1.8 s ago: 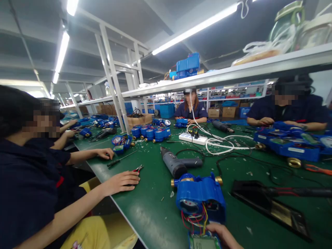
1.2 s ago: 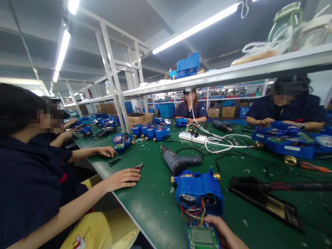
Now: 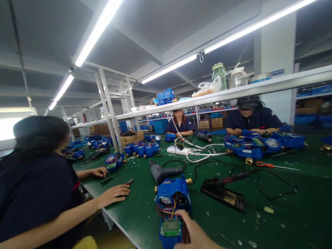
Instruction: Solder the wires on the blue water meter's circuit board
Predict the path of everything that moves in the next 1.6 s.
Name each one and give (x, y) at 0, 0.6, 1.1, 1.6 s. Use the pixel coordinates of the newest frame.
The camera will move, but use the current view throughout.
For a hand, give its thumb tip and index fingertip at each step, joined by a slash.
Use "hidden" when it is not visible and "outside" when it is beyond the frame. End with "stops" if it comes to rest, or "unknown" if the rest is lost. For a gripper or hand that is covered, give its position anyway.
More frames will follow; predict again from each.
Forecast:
left hand: (121, 193)/(128, 187) (122, 190)/(129, 187) outside/(149, 241) (181, 246)/(158, 221)

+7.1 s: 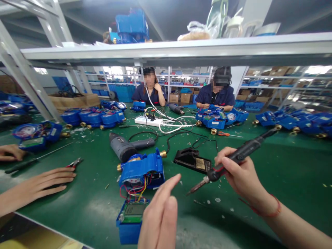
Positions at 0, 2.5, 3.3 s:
black and red soldering iron: (232, 160) (211, 146) (210, 147)
right hand: (219, 157)/(219, 161) (200, 145)/(200, 149) (201, 157)/(200, 148)

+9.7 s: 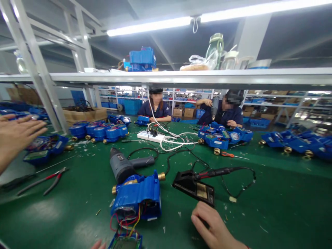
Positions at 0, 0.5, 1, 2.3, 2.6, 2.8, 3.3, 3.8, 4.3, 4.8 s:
blue LCD circuit board module: (126, 243) (126, 243) outside outside outside outside outside outside stops
black and red soldering iron: (214, 173) (214, 173) (214, 173) hidden hidden hidden (203, 168) (216, 187) (219, 191) (219, 192)

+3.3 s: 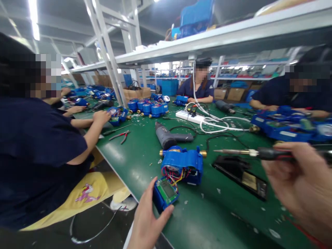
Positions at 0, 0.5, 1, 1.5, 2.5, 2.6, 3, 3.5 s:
blue LCD circuit board module: (165, 193) (180, 204) stops
black and red soldering iron: (275, 154) (306, 177) (310, 183) (312, 184) (314, 181) (302, 178) (285, 171) (284, 174)
left hand: (166, 202)/(155, 180) (184, 177)/(197, 170) (216, 176)/(231, 180) (211, 175)/(229, 180) (203, 170)/(224, 169) (193, 166)/(213, 162) (189, 165)/(212, 160) (197, 166)/(224, 160)
right hand: (282, 140)/(282, 151) (268, 169)/(263, 176) (268, 176)/(263, 186) (276, 176)/(268, 183) (272, 173)/(267, 182) (278, 165)/(272, 178) (282, 151)/(268, 166) (276, 153)/(268, 168)

